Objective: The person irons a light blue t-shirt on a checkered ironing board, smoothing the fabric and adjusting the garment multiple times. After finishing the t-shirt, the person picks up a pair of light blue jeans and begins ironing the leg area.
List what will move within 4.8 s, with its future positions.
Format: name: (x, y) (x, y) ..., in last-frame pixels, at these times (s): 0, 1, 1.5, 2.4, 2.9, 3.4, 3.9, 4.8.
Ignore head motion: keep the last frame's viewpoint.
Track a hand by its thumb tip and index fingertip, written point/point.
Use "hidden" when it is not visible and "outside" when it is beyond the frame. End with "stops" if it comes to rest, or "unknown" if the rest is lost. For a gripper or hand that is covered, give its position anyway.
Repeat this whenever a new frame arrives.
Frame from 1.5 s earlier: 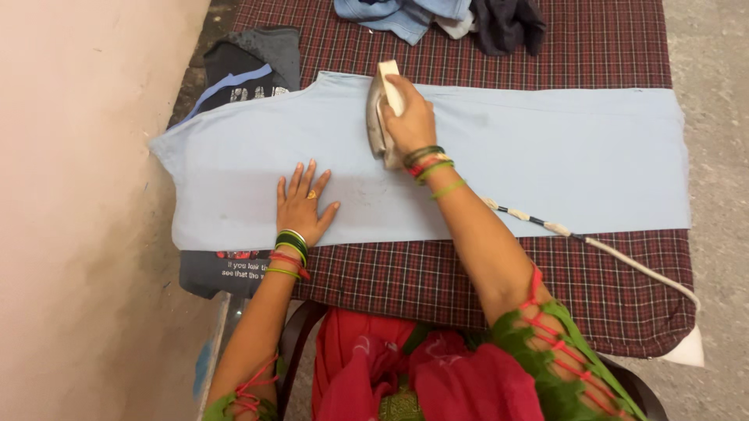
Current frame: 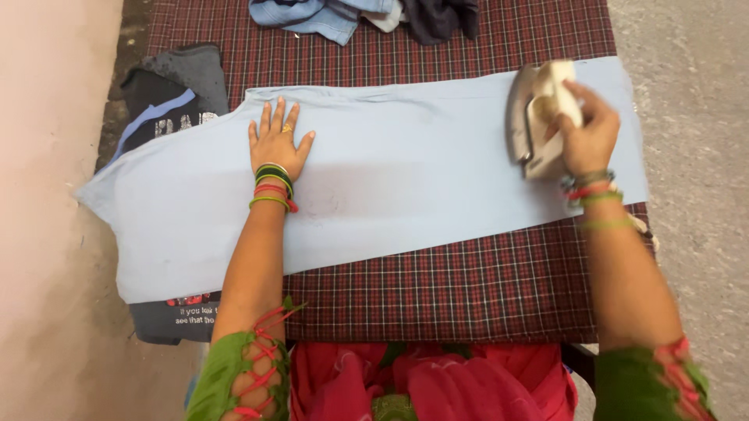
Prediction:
cream and steel clothes iron: (544, 119) (600, 115) (563, 139) (487, 316) (546, 278) (548, 272) (540, 223) (539, 219)
pale blue cotton garment: (357, 181) (357, 181) (357, 181) (357, 181) (333, 173) (219, 173) outside (174, 234)
left hand: (311, 134)/(294, 104) (311, 164)/(294, 132) (313, 180)/(296, 147) (256, 305)/(242, 281) (264, 204)/(249, 207) (233, 172)/(209, 168) (183, 218)/(152, 201) (207, 179)/(179, 151)
right hand: (560, 117)/(566, 83) (616, 109)/(632, 77) (586, 136)/(587, 105) (511, 318)/(490, 291) (579, 276)/(569, 238) (574, 270)/(566, 234) (561, 212)/(561, 188) (564, 215)/(564, 188)

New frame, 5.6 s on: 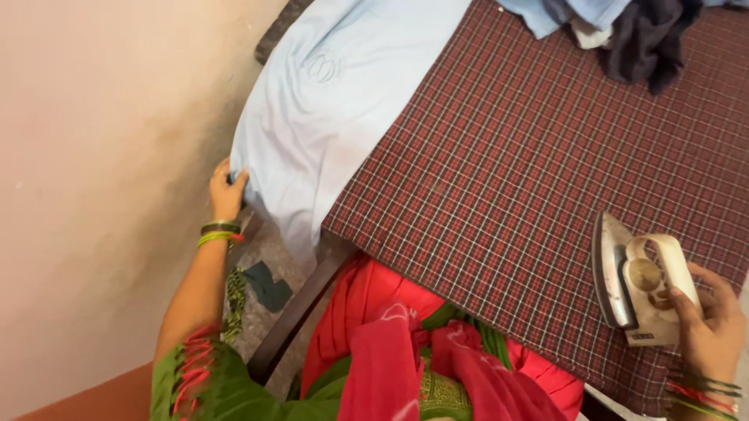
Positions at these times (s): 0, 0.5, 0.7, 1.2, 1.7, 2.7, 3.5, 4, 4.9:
cream and steel clothes iron: (642, 283) (642, 282) (641, 286) (635, 288) (621, 296) (622, 282) (614, 282) stops
pale blue cotton garment: (334, 99) (313, 106) (321, 101) (333, 80) (323, 87) stops
light blue denim jeans: (550, 12) (550, 12) (550, 12) (550, 12) (550, 12) (550, 12) outside (540, 16) (554, 112)
left hand: (246, 170)/(239, 159) (173, 177)/(171, 184) (211, 189)/(191, 178) (318, 201)/(315, 195) (370, 100)/(361, 63) (491, 101)/(481, 64) (499, 101)/(494, 65) (491, 95)/(486, 70) (489, 154)/(497, 133)
right hand: (673, 290)/(688, 277) (674, 291)/(689, 279) (674, 294)/(688, 282) (670, 298)/(686, 276) (659, 308)/(675, 284) (659, 279)/(676, 260) outside unknown

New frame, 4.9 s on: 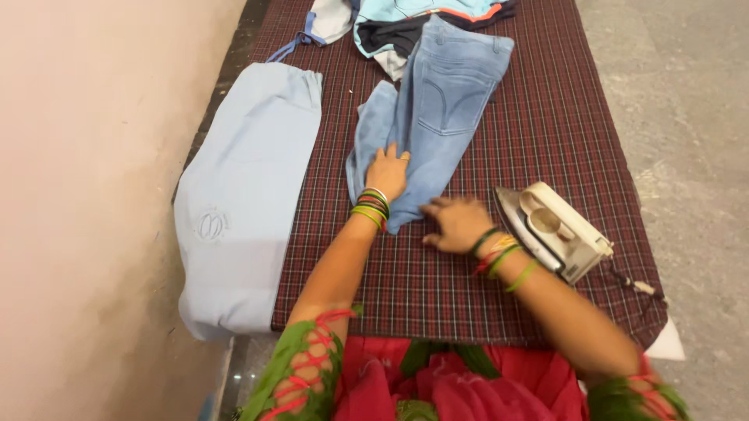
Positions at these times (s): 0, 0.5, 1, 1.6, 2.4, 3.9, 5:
cream and steel clothes iron: (552, 232) (557, 234) (578, 256) stops
light blue denim jeans: (427, 123) (425, 249) (418, 268) (442, 293) (436, 292) (516, 197) (479, 255)
left hand: (405, 174)/(404, 155) (384, 323)/(391, 306) (401, 327)/(397, 310) (429, 256)/(438, 195) (437, 225)/(448, 206) (288, 283)/(278, 274) (273, 213)/(280, 202)
right hand: (431, 238)/(428, 202) (546, 219)/(559, 185) (406, 256)/(414, 246) (531, 275)/(514, 266) (455, 293)/(457, 247) (578, 203)/(597, 155) outside

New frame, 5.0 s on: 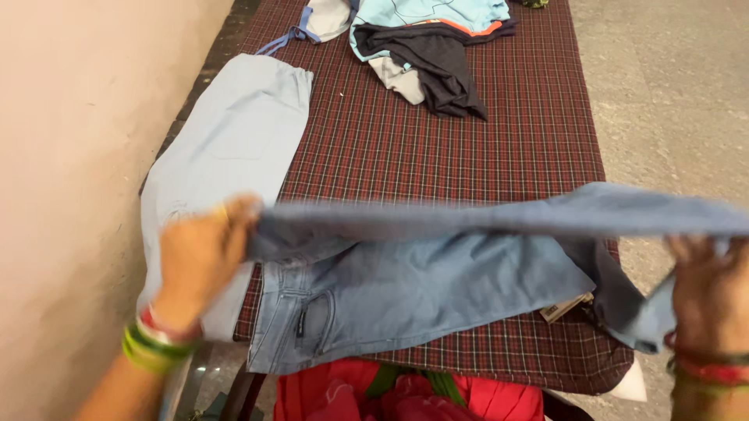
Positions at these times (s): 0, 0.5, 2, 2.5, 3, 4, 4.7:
cream and steel clothes iron: (565, 306) (565, 306) (565, 306) (565, 306) (529, 255) (526, 279) (481, 204)
light blue denim jeans: (445, 263) (400, 133) (382, 129) (385, 83) (351, 153) (339, 137) (345, 143)
left hand: (249, 214)/(257, 204) (294, 76)/(281, 44) (240, 152)/(253, 137) unknown
right hand: (746, 216)/(731, 210) (550, 75)/(558, 50) (596, 204)/(587, 193) (625, 122)/(609, 116) (544, 253)/(538, 220) (526, 285)/(520, 266) (492, 198)/(493, 164)

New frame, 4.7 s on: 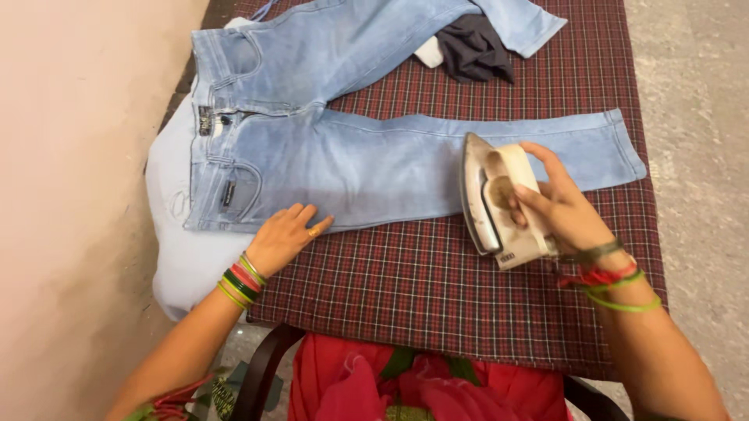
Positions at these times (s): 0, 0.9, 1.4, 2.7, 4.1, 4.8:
cream and steel clothes iron: (503, 202) (507, 194) (532, 155) (536, 170) (406, 195) (392, 171)
left hand: (305, 235)/(332, 217) (370, 148)/(363, 115) (356, 171)/(353, 142) (206, 186)/(161, 191) (217, 202)/(211, 190) (232, 208)/(214, 190)
right hand: (515, 192)/(517, 150) (510, 168)/(511, 135) (533, 135)/(547, 97) (594, 153)/(596, 142) (414, 185)/(410, 140) (392, 166)/(383, 149)

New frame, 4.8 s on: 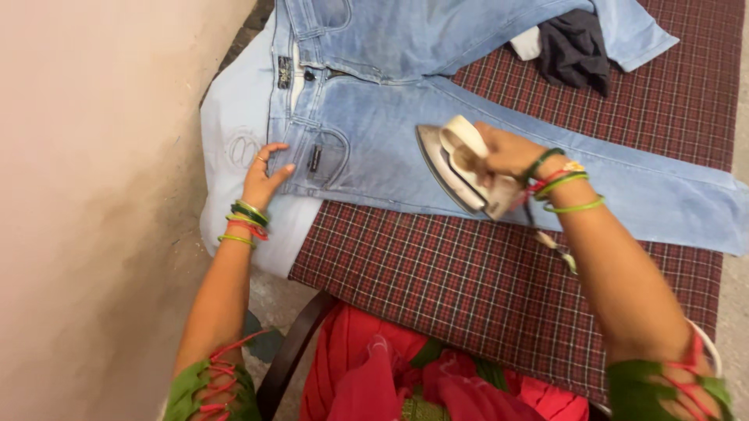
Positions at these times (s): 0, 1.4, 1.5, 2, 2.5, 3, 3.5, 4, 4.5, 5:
cream and steel clothes iron: (466, 167) (379, 109) (380, 130) (383, 148) (386, 203) (377, 155) (403, 194) (432, 152) (449, 186) (456, 142)
light blue denim jeans: (427, 105) (453, 101) (451, 96) (443, 103) (435, 110) (438, 108) (436, 100) stops
left hand: (293, 168)/(282, 146) (290, 159)/(273, 166) (286, 156)/(269, 163) (287, 161)/(271, 171) (285, 161)/(270, 170) (290, 160)/(277, 168) (279, 145)/(260, 126) (391, 166)/(389, 130) (397, 165)/(381, 132) (423, 179)/(414, 141)
right hand: (473, 162)/(464, 143) (385, 103)/(389, 89) (383, 117)/(389, 102) (374, 135)/(386, 117) (372, 179)/(371, 163) (371, 119)/(376, 111) (388, 164)/(402, 140) (437, 115)/(449, 110) (449, 147)/(470, 130) (462, 104)/(481, 95)

